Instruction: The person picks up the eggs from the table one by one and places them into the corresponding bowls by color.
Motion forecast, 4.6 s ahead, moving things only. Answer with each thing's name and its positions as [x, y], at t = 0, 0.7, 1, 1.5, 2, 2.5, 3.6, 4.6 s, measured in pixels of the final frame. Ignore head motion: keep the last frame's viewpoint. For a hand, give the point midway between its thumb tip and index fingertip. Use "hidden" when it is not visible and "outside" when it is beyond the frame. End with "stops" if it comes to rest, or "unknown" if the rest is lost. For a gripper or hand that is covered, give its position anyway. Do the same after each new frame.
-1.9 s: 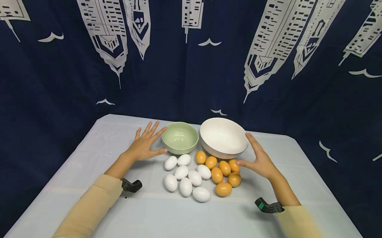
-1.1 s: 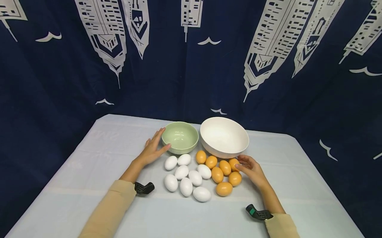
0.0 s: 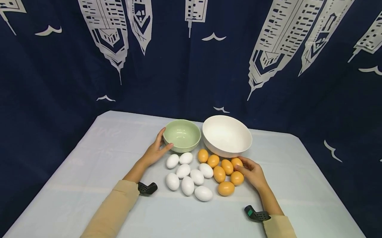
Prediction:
brown egg: [237, 163] [240, 167] [240, 173] [240, 172] [242, 169] [243, 167] [244, 165] [238, 154]
brown egg: [237, 178] [237, 178] [239, 185] [248, 186] stops
right hand: [242, 161] [244, 161] [242, 163] [242, 169] [245, 166] [246, 163] [246, 161] [241, 150]

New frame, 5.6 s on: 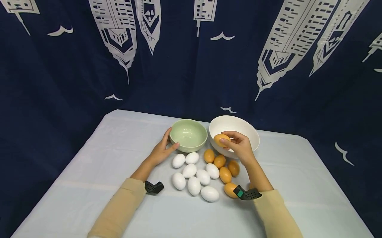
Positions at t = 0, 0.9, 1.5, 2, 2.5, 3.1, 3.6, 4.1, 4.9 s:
brown egg: [222, 140] [202, 133] [192, 131] [185, 132] [182, 137] [182, 140] [188, 139] stops
right hand: [226, 137] [205, 131] [195, 128] [187, 130] [184, 135] [184, 138] [191, 133] [202, 136] [223, 143]

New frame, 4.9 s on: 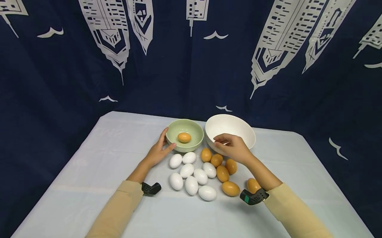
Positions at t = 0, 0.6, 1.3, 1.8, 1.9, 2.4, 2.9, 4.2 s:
brown egg: [253, 186] [253, 186] [253, 186] [253, 186] [253, 186] [254, 187] [254, 187] [248, 173]
right hand: [219, 142] [240, 153] [257, 166] [262, 174] [262, 176] [258, 181] [255, 183] [250, 170]

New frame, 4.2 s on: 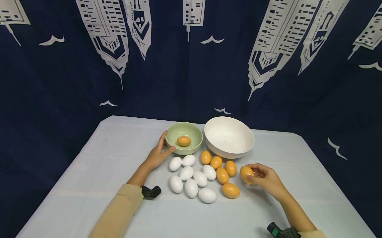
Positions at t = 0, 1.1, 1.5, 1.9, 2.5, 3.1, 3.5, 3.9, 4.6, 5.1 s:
brown egg: [247, 175] [215, 147] [203, 141] [192, 137] [182, 138] [180, 141] [180, 144] stops
right hand: [249, 171] [217, 146] [205, 140] [194, 135] [185, 136] [184, 140] [185, 143] [185, 144] [187, 141] [193, 142]

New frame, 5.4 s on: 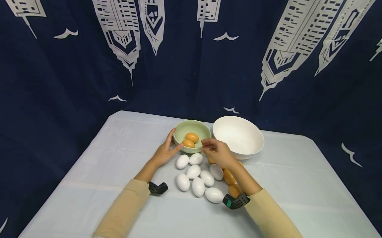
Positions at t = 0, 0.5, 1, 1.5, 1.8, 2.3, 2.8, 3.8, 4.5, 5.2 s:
brown egg: [238, 169] [238, 169] [238, 169] [238, 169] [238, 169] [238, 169] [238, 168] [239, 168] [240, 166] [232, 158]
right hand: [206, 146] [216, 153] [227, 157] [241, 160] [249, 162] [246, 165] [243, 164] [242, 166] [243, 163] [235, 157]

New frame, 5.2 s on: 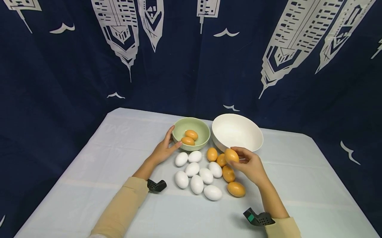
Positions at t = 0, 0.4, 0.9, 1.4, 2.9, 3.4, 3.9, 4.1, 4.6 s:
brown egg: [232, 157] [225, 152] [215, 146] [204, 141] [188, 139] stops
right hand: [235, 155] [228, 150] [217, 144] [207, 140] [191, 137] [192, 138] [191, 138] [191, 138] [194, 136]

